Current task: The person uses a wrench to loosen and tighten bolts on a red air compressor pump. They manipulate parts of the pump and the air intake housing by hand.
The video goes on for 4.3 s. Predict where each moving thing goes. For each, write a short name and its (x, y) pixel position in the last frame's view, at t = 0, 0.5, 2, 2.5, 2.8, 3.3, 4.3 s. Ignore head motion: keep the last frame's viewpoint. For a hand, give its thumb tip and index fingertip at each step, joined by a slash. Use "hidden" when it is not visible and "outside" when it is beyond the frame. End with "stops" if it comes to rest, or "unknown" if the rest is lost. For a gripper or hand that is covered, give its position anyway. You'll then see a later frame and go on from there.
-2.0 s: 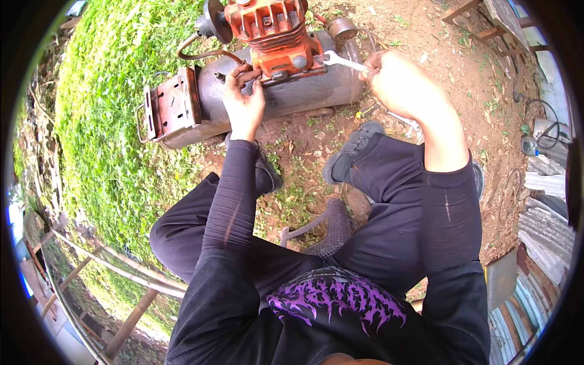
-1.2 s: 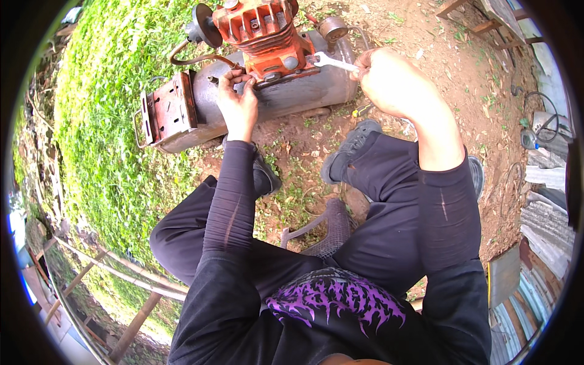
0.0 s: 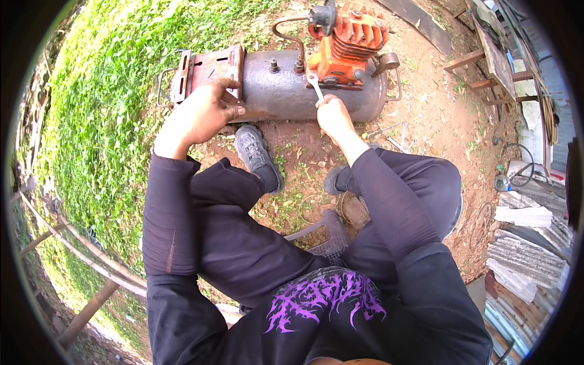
larger silver combination wrench: (318, 89) (295, 92) (406, 142) (406, 142) (406, 142) (406, 142) hidden
smaller silver combination wrench: hidden hidden (432, 138) (432, 138) (429, 142) (460, 157) (285, 122)
left hand: (240, 107)/(236, 88) (227, 109)/(222, 90) (141, 90)/(139, 90) (162, 66)/(159, 65) (160, 72)/(158, 69) (138, 35)/(136, 34) (217, 21)/(215, 18)
right hand: (320, 102)/(319, 106) (285, 95)/(279, 96) (394, 161)/(396, 166) (393, 174)/(396, 178) (395, 172)/(397, 175) (422, 177)/(424, 180) (307, 120)/(300, 117)

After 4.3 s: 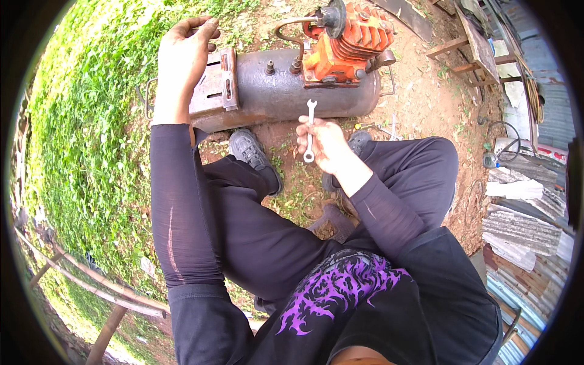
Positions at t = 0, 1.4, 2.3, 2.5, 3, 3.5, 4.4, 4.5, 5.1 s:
smaller silver combination wrench: (310, 130) (323, 82) (320, 85) (321, 83) (317, 88) (302, 86) (334, 82) (333, 82) (308, 87)
left hand: (215, 20)/(210, 17) (270, 40)/(274, 26) (271, 40)/(273, 22) (272, 40)/(276, 20) (272, 41)/(273, 23) (268, 44)/(268, 23) (266, 39)/(271, 24) (266, 40)/(271, 25) (258, 40)/(266, 17)
right hand: (310, 120)/(302, 116) (323, 91)/(323, 102) (322, 103)/(315, 108) (327, 100)/(322, 103) (318, 108)/(312, 113) (288, 103)/(283, 106) (333, 98)/(326, 102) (332, 98)/(325, 102) (289, 97)/(286, 100)

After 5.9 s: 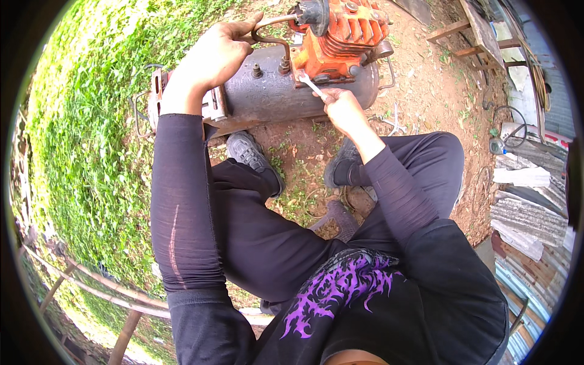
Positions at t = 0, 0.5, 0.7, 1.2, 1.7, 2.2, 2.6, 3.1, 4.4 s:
smaller silver combination wrench: (316, 89) (319, 88) (317, 88) (269, 84) (316, 93) (303, 99) (256, 83) (317, 92) (314, 94)
left hand: (245, 46)/(253, 26) (246, 45)/(251, 27) (245, 45)/(251, 27) (240, 51)/(252, 21) (246, 45)/(251, 26) (249, 48)/(253, 25) (240, 57)/(249, 28) (243, 49)/(251, 23) (243, 48)/(251, 27)
right hand: (324, 97)/(317, 96) (328, 92)/(321, 95) (323, 94)/(317, 98) (271, 77)/(261, 80) (322, 101)/(314, 100) (303, 102)/(297, 106) (267, 74)/(255, 76) (323, 100)/(319, 100) (320, 101)/(317, 100)

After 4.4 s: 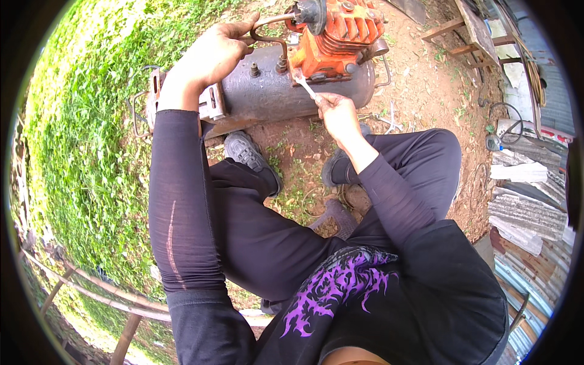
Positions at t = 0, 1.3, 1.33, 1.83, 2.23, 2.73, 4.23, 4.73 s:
smaller silver combination wrench: (311, 93) (304, 102) (303, 102) (280, 106) (317, 92) (316, 88) (266, 91) (375, 99)
left hand: (242, 47)/(250, 26) (237, 55)/(251, 23) (238, 55)/(251, 24) (240, 54)/(252, 25) (240, 52)/(252, 25) (248, 47)/(252, 27) (233, 58)/(238, 31) (264, 91)/(259, 100)
right hand: (317, 99)/(314, 99) (307, 112)/(300, 113) (306, 112)/(300, 114) (290, 121)/(286, 127) (329, 102)/(323, 105) (329, 94)/(323, 102) (257, 93)/(249, 97) (391, 110)/(384, 110)

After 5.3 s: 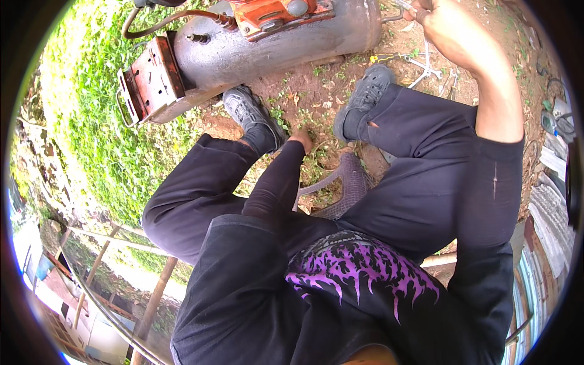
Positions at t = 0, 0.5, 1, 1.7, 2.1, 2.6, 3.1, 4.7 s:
left hand: (310, 146)/(309, 142) (321, 130)/(314, 133) (322, 133)/(316, 134) (327, 129)/(328, 126) (327, 130)/(326, 131) (312, 120)/(313, 119) (295, 107)/(297, 108) (320, 144)/(317, 142)
right hand: (440, 27)/(444, 33) (435, 35)/(426, 25) (420, 32)/(412, 26) (421, 24)/(420, 20) (417, 26)/(411, 22) (409, 12)/(420, 17) (427, 9)/(441, 29) unknown

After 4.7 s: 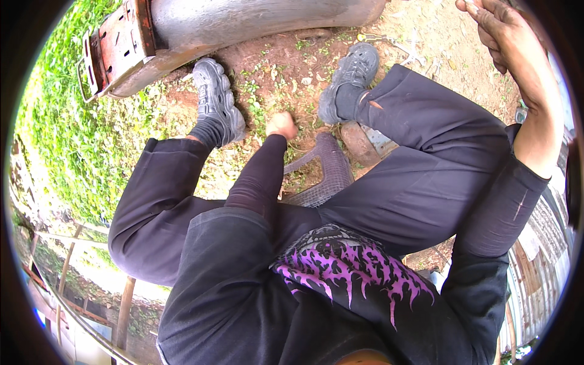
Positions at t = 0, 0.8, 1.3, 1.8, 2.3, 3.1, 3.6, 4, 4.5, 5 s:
left hand: (291, 123)/(287, 122) (274, 110)/(275, 109) (270, 129)/(273, 134) (234, 71)/(245, 77) outside outside outside outside outside outside

